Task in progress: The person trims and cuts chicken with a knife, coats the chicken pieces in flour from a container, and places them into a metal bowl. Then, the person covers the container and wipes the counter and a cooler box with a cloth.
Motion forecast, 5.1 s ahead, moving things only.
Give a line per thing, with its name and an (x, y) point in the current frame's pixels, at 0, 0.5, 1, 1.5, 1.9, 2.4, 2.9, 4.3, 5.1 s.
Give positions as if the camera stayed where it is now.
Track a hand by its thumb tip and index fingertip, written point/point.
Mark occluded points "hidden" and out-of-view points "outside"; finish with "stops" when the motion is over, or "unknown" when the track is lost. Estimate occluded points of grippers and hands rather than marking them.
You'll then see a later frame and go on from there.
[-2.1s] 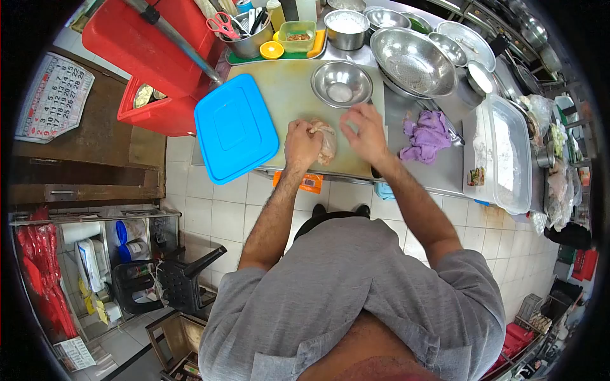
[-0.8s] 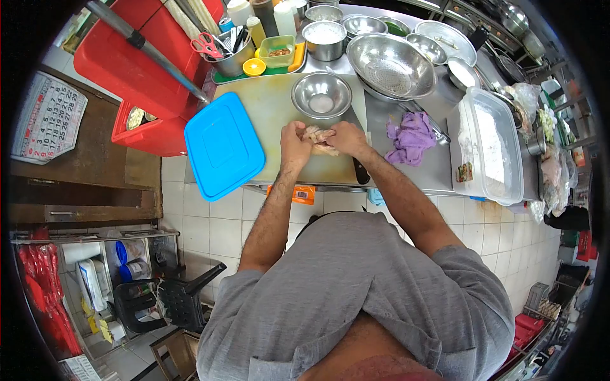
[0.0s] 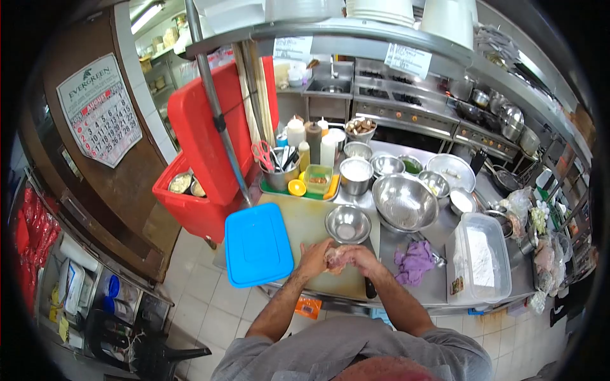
small clear plastic bag: (334, 258) (322, 253) (325, 256) (325, 252) (321, 252) (327, 253) (313, 251) stops
raw chicken piece with skin: (337, 260) (328, 257) (330, 261) (336, 257) (327, 257) (335, 261) (331, 259) (358, 224) (353, 218)
left hand: (330, 260)/(332, 239) (322, 249)/(318, 233) (317, 252)/(316, 241) (323, 255)/(324, 240) (314, 245)/(319, 241) (326, 249)/(322, 247) (311, 246)/(306, 243) (311, 255)/(309, 257) (355, 217)/(354, 203)
right hand: (344, 257)/(340, 252) (336, 260)/(334, 250) (333, 261)/(332, 257) (346, 251)/(343, 246) (339, 260)/(336, 255) (342, 257)/(338, 249) (343, 258)/(343, 250) (375, 214)/(375, 209) (361, 203)/(359, 196)

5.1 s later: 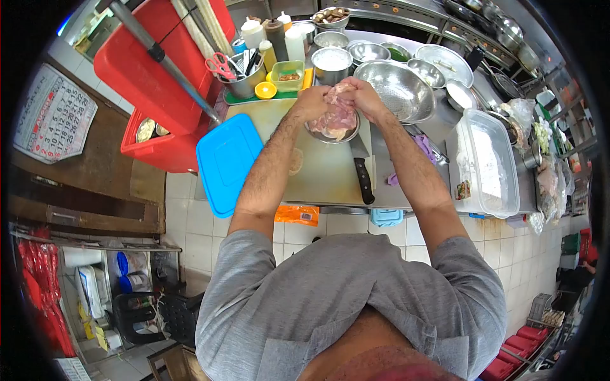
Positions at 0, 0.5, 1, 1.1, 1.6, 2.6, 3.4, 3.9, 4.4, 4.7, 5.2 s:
black-handled kitchen knife: (360, 160) (360, 160) (360, 160) (360, 160) (360, 160) (377, 174) (357, 208) (351, 207) (339, 188) (354, 212) (342, 199)
raw chicken piece: hidden hidden hidden hidden (302, 110) (328, 168) (329, 183) (329, 182) stops
raw chicken piece with skin: (335, 112) (333, 120) (336, 121) (338, 123) (346, 122) (334, 120) stops
left hand: (337, 111)/(333, 95) (331, 108)/(331, 102) (329, 117)/(323, 112) (330, 118)/(324, 113) (295, 106)/(297, 102) (322, 171)/(315, 162) (329, 183)/(327, 172) (327, 181)/(325, 173) (325, 182)/(324, 176) stops
right hand: (341, 94)/(337, 86) (345, 116)/(345, 106) (342, 117)/(344, 110) (345, 116)/(345, 110) (351, 111)/(351, 104) (387, 204)/(391, 183) (379, 254)/(379, 229) (375, 258)/(374, 234) (361, 233)/(358, 210) (378, 263)/(376, 239) (367, 252)/(364, 229)

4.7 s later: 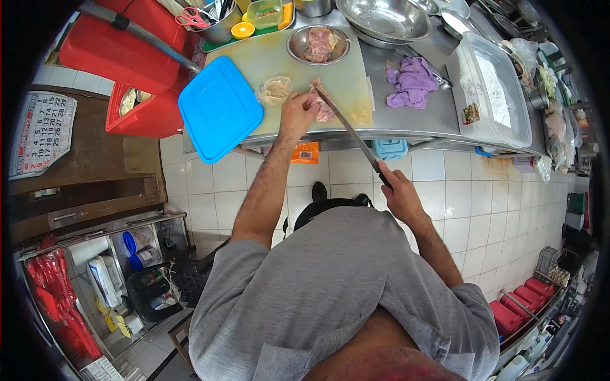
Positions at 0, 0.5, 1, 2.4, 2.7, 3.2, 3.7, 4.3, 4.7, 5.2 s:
black-handled kitchen knife: (353, 133) (338, 120) (348, 135) (342, 134) (366, 158) (429, 154) (488, 185) (498, 175) (423, 114) (376, 110)
raw chicken piece: (321, 104) (323, 100) (323, 102) (322, 103) (322, 102) (329, 98) (496, 74) (495, 112) (492, 102) (492, 102)
left hand: (316, 106)/(313, 99) (315, 108)/(315, 102) (317, 109)/(314, 102) (317, 115)/(313, 110) (311, 108)/(306, 102) (333, 93)/(331, 94) (509, 71)/(505, 75) (506, 101)/(503, 97) (326, 28)/(321, 24) (327, 35)/(320, 34)
right hand: (386, 189)/(380, 162) (373, 177)/(366, 151) (382, 187)/(376, 162) (378, 188)/(371, 163) (400, 207)/(395, 182) (438, 211)/(445, 187) (472, 239)/(486, 222) (476, 227)/(490, 213) (433, 180)/(441, 155) (409, 163)/(406, 135)

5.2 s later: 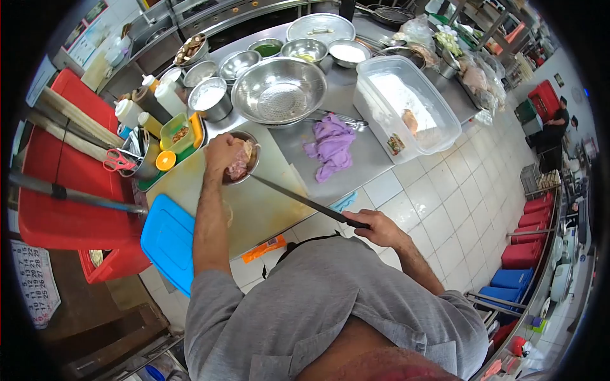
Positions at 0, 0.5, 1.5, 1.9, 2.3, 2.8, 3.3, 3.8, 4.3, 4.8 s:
black-handled kitchen knife: (310, 203) (295, 174) (294, 198) (269, 194) (298, 194) (299, 186) (319, 189) (317, 190) (314, 192) (305, 193)
raw chicken piece with skin: (239, 160) (219, 157) (260, 197) (259, 195) (256, 193) (244, 199) stops
raw chicken portion: hidden hidden hidden hidden (291, 198) (292, 196) (295, 195) (278, 192) (283, 187) (286, 185)
left hand: (239, 143)/(232, 144) (205, 154)/(200, 158) (257, 200)/(247, 195) (258, 200)/(247, 194) (258, 199)/(247, 194) (291, 209)/(283, 193) (286, 200)/(281, 192) (273, 185)/(272, 183) (279, 187)/(274, 182) (288, 192)/(284, 188)
right hand: (358, 233)/(344, 213) (340, 201)/(328, 182) (346, 217)/(328, 203) (325, 206)/(305, 195) (354, 206)/(334, 194) (350, 208)/(334, 193) (365, 220)/(354, 200) (362, 224)/(352, 203) (358, 224)/(347, 204) (353, 220)/(339, 204)

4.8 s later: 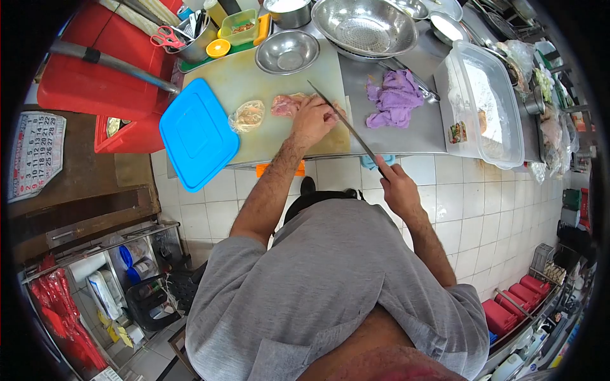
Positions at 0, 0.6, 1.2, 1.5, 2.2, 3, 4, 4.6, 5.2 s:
black-handled kitchen knife: (350, 129) (349, 131) (350, 138) (360, 155) (353, 157) (423, 160) (421, 170) (415, 168) (400, 159)
raw chicken portion: (333, 113) (327, 115) (332, 115) (334, 117) (334, 118) (343, 109) (475, 99) stops
left hand: (333, 120)/(330, 114) (319, 117)/(315, 107) (322, 116)/(317, 109) (319, 115)/(314, 104) (317, 119)/(316, 111) (353, 104)/(345, 103) (403, 85)/(401, 79) (457, 91)/(450, 78) (413, 90)/(416, 83)
right hand: (385, 181)/(379, 156) (385, 186)/(381, 160) (383, 191)/(378, 166) (391, 210)/(387, 184) (384, 214)/(381, 187) (420, 223)/(432, 199) (423, 228)/(433, 206) (425, 220)/(433, 198) (417, 213)/(423, 189)

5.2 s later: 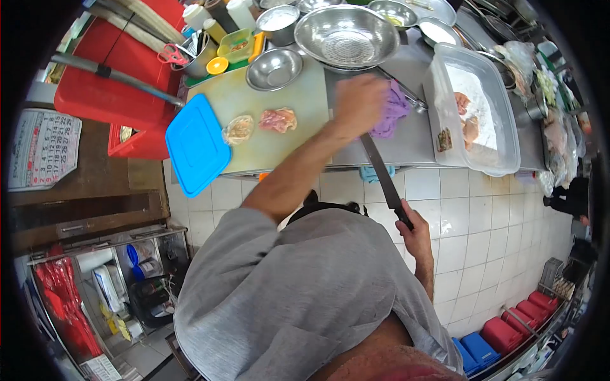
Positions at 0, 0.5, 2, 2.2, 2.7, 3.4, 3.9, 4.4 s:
black-handled kitchen knife: (380, 170) (323, 145) (314, 160) (315, 160) (284, 140) (300, 148) (304, 151) (294, 149)
raw chicken piece with skin: (277, 120) (282, 121) (286, 130) (281, 130) (279, 129) (276, 126) (282, 129) (276, 131)
left hand: (383, 97)/(387, 90) (276, 122)/(267, 114) (277, 129)/(273, 121) (273, 132)/(270, 121) (274, 134)/(270, 126) (270, 134)/(265, 125) (281, 136)/(274, 131) (263, 128)/(258, 126)
right hand: (398, 225)/(403, 199) (359, 189)/(353, 164) (352, 212)/(345, 187) (354, 215)/(346, 189) (322, 186)/(313, 162) (337, 198)/(330, 174) (338, 201)/(332, 174) (329, 198)/(322, 173)

